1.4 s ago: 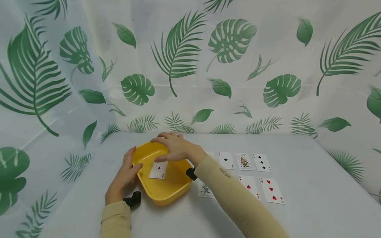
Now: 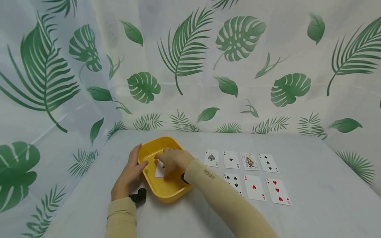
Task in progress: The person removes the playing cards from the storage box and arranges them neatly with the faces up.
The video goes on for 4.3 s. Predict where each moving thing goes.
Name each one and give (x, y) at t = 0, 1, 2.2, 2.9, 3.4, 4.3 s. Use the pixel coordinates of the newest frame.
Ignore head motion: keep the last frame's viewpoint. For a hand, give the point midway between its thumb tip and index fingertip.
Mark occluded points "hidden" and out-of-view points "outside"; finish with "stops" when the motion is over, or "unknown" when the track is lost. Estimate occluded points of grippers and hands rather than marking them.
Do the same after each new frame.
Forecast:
ace of diamonds playing card: (163, 167) (165, 154) (216, 183) (211, 213) stops
right hand: (167, 169) (169, 156) (222, 186) (217, 219) (215, 221) (229, 206)

